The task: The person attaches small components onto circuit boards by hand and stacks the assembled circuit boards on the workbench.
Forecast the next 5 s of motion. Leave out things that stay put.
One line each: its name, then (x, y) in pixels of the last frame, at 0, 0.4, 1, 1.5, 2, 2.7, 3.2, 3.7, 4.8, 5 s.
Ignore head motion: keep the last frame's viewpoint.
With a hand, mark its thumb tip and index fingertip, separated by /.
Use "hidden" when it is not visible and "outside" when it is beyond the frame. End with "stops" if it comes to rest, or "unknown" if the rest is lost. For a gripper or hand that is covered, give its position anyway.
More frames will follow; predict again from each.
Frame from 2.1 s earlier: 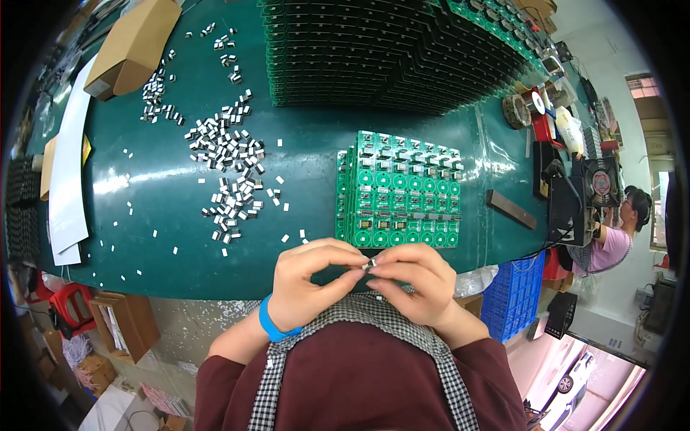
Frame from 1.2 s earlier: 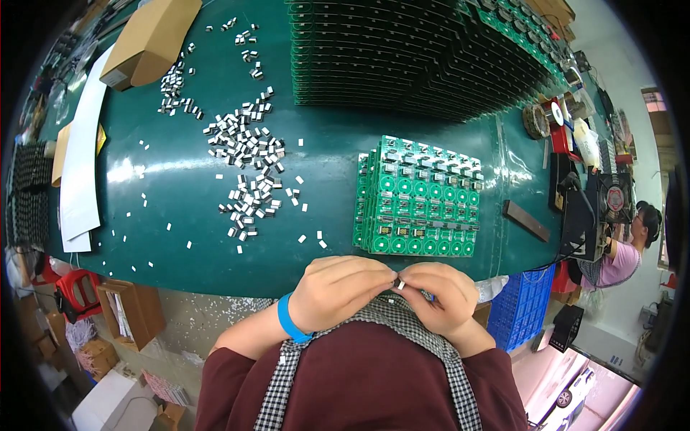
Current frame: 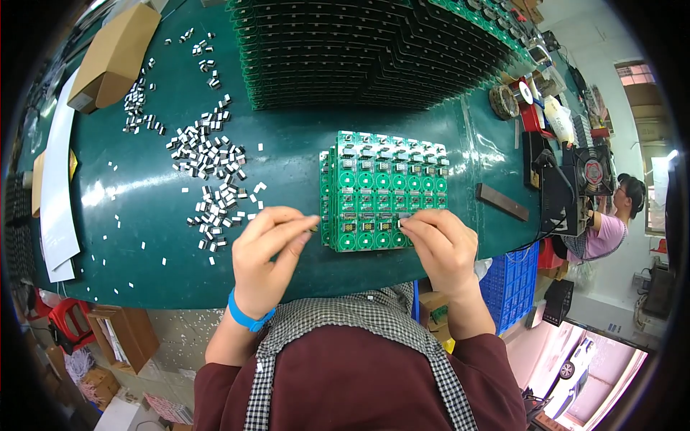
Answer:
small black and white component: hidden hidden hidden hidden (346, 214) (387, 278) (387, 289) (383, 282) (413, 225) (418, 225)
small black and white component: hidden hidden hidden hidden hidden hidden hidden hidden (283, 229) (351, 269)
left hand: (301, 234)/(312, 217) (341, 227)/(353, 216) (338, 219)/(352, 205) (337, 216)/(351, 201) (337, 218)/(346, 198) (369, 274)/(377, 272) (373, 280)/(373, 278) (369, 276)/(374, 269) (277, 234)/(278, 223) (344, 274)/(346, 257)
right hand: (409, 229)/(411, 222) (418, 230)/(411, 218) (413, 229)/(407, 220) (417, 227)/(407, 219) (411, 234)/(409, 223) (392, 270)/(382, 259) (378, 287)/(387, 276) (382, 283)/(388, 276) (423, 235)/(419, 221) (403, 265)/(408, 241)

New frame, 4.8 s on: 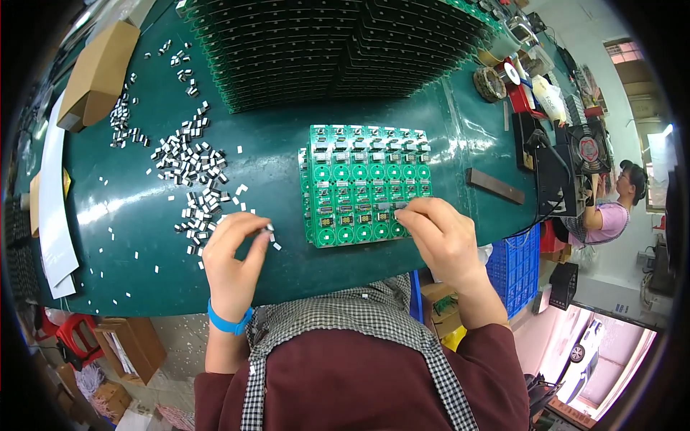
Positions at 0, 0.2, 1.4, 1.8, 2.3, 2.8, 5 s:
small black and white component: (267, 228) (334, 265) (359, 287) (366, 275) (417, 213) (411, 213) (417, 216)
small black and white component: hidden hidden hidden hidden hidden (216, 213) (367, 282)
left hand: (262, 234)/(262, 223) (328, 271)/(328, 253) (355, 288)/(355, 273) (345, 274)/(352, 264) (232, 212)/(225, 197) (215, 221)/(213, 205) (356, 283)/(358, 268)
right hand: (412, 225)/(405, 212) (390, 258)/(391, 233) (359, 290)/(360, 279) (369, 275)/(370, 269) (426, 219)/(424, 209) (425, 223)/(418, 211) (361, 287)/(369, 275)

